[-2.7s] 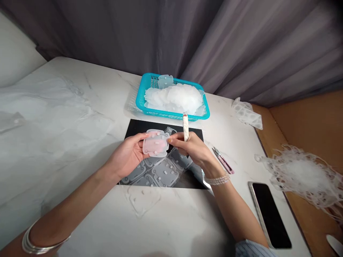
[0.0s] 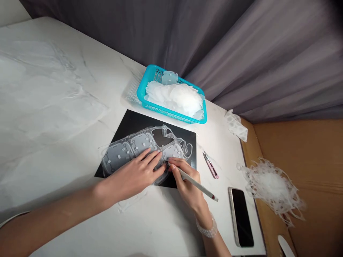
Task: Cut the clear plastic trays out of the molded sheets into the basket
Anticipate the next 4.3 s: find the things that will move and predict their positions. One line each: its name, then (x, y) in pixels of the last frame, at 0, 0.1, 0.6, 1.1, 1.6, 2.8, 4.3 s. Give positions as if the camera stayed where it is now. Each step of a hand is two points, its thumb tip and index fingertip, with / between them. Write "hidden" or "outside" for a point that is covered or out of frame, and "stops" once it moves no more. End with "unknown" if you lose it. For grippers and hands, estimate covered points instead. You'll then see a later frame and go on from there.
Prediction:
white craft knife: (195, 183) (193, 184) (187, 203) (177, 198) (231, 170) (179, 158) (204, 160)
clear molded plastic sheet: (144, 153) (143, 154) (143, 152) (139, 151) (139, 151) (138, 148) (138, 148)
clear plastic tray: (174, 153) (173, 154) (174, 155) (173, 152) (194, 154) (167, 163) (164, 165)
left hand: (150, 171)/(165, 165) (149, 171)/(165, 165) (147, 170)/(167, 166) (148, 172)/(163, 165) (149, 172)/(167, 164) (176, 167)/(176, 167) (173, 158)/(179, 155)
right hand: (173, 165)/(167, 169) (172, 164)/(166, 164) (173, 175)/(165, 171) (168, 169)/(162, 160) (218, 155)/(209, 150) (180, 161)/(176, 166) (181, 161)/(174, 163)

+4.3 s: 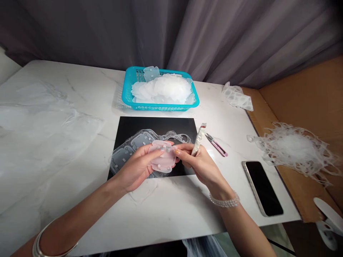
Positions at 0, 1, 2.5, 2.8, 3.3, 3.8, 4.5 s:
white craft knife: (198, 141) (206, 144) (186, 114) (191, 135) (233, 119) (191, 169) (193, 188)
clear molded plastic sheet: (142, 148) (142, 148) (152, 157) (153, 158) (158, 148) (157, 144) (155, 148)
clear plastic tray: (162, 156) (161, 150) hidden hidden hidden hidden hidden
clear plastic tray: hidden hidden (160, 164) (160, 164) (170, 151) (168, 148) (167, 150)
left hand: (166, 148)/(174, 143) (147, 133)/(169, 140) (135, 135)/(136, 133) (135, 136)/(137, 140) (154, 149)/(164, 141) (154, 171)/(164, 162) (153, 171)/(167, 164)
right hand: (175, 148)/(171, 152) (181, 143)/(177, 144) (181, 110)/(180, 105) (184, 138)/(187, 139) (217, 117)/(210, 120) (167, 158)/(163, 156) (171, 167)/(165, 167)

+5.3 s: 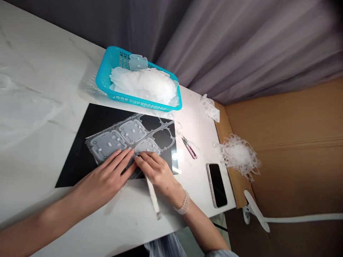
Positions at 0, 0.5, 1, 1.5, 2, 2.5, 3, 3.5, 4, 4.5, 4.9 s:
white craft knife: (152, 193) (246, 160) (186, 148) (187, 149) (186, 149) (188, 154) (178, 155) (193, 156) (172, 177) (176, 168) (176, 168)
clear molded plastic sheet: (129, 141) (120, 145) (117, 142) stops
clear plastic tray: (147, 148) (222, 145) (149, 151) (144, 153) (144, 153) (139, 158) (137, 154) (136, 150) (138, 151) (135, 150) (136, 154)
left hand: (123, 173)/(136, 161) (120, 171)/(138, 161) (139, 153)/(151, 152) (131, 152)/(142, 153) (120, 141)/(143, 155) (131, 157)/(134, 132) (129, 154)/(127, 127) (125, 150)/(123, 123) (126, 153)/(123, 124) (122, 147)/(120, 123) (121, 148)/(124, 125)
right hand: (139, 166)/(130, 160) (231, 145)/(235, 143) (180, 139)/(174, 138) (190, 134)/(167, 139) (191, 134)/(166, 139) (190, 138)/(162, 150) (179, 140)/(154, 154) (185, 139)/(164, 139) (144, 158)/(147, 170) (157, 149)/(157, 156) (155, 148)/(150, 155)

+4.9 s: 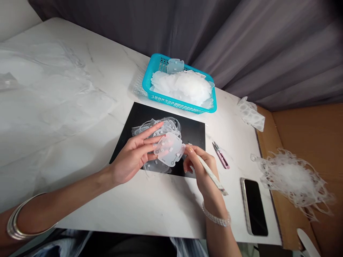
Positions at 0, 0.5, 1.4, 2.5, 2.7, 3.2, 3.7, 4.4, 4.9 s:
white craft knife: (209, 172) (220, 161) (166, 158) (182, 146) (178, 145) (177, 159) (164, 160) (276, 158) (215, 139)
clear molded plastic sheet: (155, 137) (155, 137) (153, 147) (160, 149) (160, 148) (161, 147) (165, 143) (153, 147) (147, 148)
clear plastic tray: (170, 149) (179, 136) hidden hidden hidden hidden hidden hidden hidden
clear plastic tray: hidden hidden (164, 126) (162, 128) (162, 129) (163, 130) (163, 127) (244, 141) (179, 135)
left hand: (159, 142)/(162, 122) (155, 135)/(159, 120) (151, 130)/(159, 121) (150, 149)/(159, 142) (150, 149)/(158, 140) (149, 147)/(154, 140) (148, 148)/(155, 138) (146, 147)/(157, 137) (155, 141)/(143, 157)
right hand: (188, 147)/(182, 153) (195, 134)/(190, 137) (162, 145)/(164, 149) (161, 135)/(158, 133) (159, 134)/(155, 133) (160, 140)/(155, 139) (157, 140)/(152, 131) (259, 139)/(265, 136) (209, 127)/(205, 124)

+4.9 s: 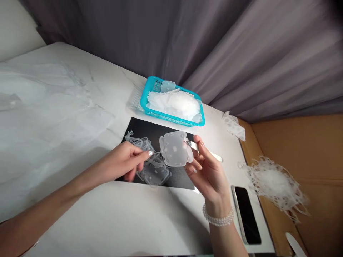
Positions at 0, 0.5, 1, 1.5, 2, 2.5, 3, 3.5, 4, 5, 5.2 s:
white craft knife: (205, 151) (191, 153) (190, 153) (189, 154) (189, 155) (188, 173) (184, 151) (182, 152) (183, 151) (188, 152) (190, 150)
clear plastic tray: (175, 148) (163, 149) (165, 149) (162, 150) (160, 151) (142, 158) (148, 167) (154, 166) (155, 165) (157, 158) (158, 158)
left hand: (154, 154)/(143, 170) (162, 160)/(161, 146) (158, 155)/(157, 141) (158, 159)/(155, 143) (158, 160)/(158, 144) (145, 136)/(155, 141) (153, 149)/(164, 149) (153, 154)/(161, 145) (151, 151)/(159, 140) (156, 154)/(154, 138) (154, 152)/(154, 137)
right hand: (200, 141)/(197, 138) (185, 144)/(182, 141) (186, 144)/(184, 141) (183, 145)/(180, 141) (182, 145)/(180, 141) (176, 162)/(153, 172) (163, 154)/(160, 157) (164, 155)/(166, 163) (172, 150)/(176, 165) (168, 153)/(171, 159) (173, 150)/(172, 159)

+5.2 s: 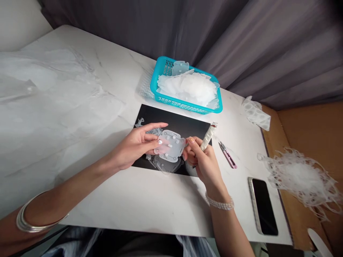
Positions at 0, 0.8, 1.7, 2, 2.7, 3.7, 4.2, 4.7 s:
white craft knife: (207, 138) (205, 139) (176, 123) (177, 136) (197, 156) (239, 138) (213, 170) (207, 170)
clear molded plastic sheet: (160, 153) (160, 153) (161, 150) (160, 154) (183, 148) (190, 142) (186, 139) (188, 139)
clear plastic tray: (170, 146) (166, 138) hidden hidden hidden hidden hidden hidden
left hand: (167, 140)/(166, 124) (160, 134)/(166, 124) (146, 139)/(149, 143) (162, 119)/(163, 124) (183, 133)/(190, 122) (185, 159)/(190, 152) (183, 165)/(188, 155) (183, 165)/(187, 153)
right hand: (187, 138)/(185, 147) (181, 141)/(182, 138) (168, 125)/(168, 120) (178, 137)/(177, 141) (194, 156)/(197, 161) (236, 132)/(218, 130) (196, 153)/(192, 149) (193, 152)/(188, 153)

